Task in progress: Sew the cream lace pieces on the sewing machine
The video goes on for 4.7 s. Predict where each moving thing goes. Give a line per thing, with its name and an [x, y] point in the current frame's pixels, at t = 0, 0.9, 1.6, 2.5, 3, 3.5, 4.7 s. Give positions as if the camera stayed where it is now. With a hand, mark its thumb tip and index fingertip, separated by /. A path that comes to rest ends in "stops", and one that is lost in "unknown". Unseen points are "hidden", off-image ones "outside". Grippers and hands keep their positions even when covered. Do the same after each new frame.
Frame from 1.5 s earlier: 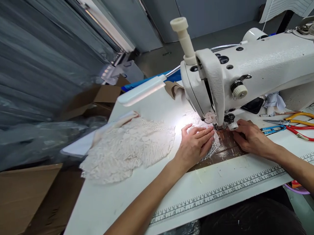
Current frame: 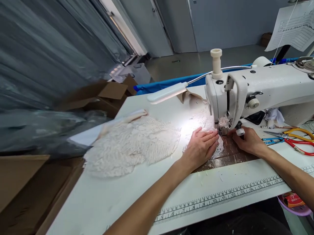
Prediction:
cream lace piece: [204, 129] [204, 130] [206, 129] [210, 134] [204, 128] stops
right hand: [232, 134]/[229, 138] [227, 143]/[220, 141] [235, 136]/[231, 138] [232, 140]/[227, 142] [228, 137]/[223, 139] [227, 141]/[218, 138] [228, 141]/[218, 139]

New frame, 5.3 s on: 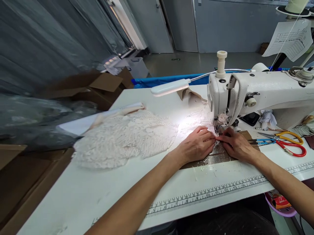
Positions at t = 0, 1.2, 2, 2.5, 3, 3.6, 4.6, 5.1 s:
left hand: [215, 142]/[215, 145] [213, 140]/[214, 142] [214, 141]/[217, 140] [214, 133]/[215, 134] [215, 136]/[216, 138] [216, 136]/[218, 137] [216, 139]/[215, 139] [216, 139]/[215, 141]
right hand: [223, 142]/[214, 139] [223, 141]/[215, 138] [223, 139]/[216, 137] [229, 136]/[221, 136] [229, 137]/[222, 138] [228, 137]/[221, 137] [225, 141]/[216, 137] [224, 141]/[215, 138]

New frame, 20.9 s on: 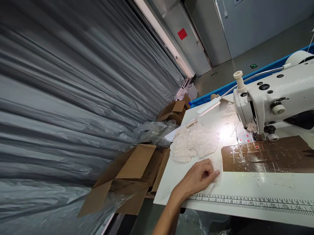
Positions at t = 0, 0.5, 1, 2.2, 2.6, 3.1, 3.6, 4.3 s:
cream lace piece: [212, 171] [205, 171] [216, 153] [229, 158] [229, 150] [229, 149] [229, 146] [231, 145]
left hand: [217, 172]/[208, 182] [208, 141]/[208, 141] [235, 160]/[235, 160] [247, 140]/[250, 139] [253, 152]/[255, 144] [253, 152]/[255, 153] stops

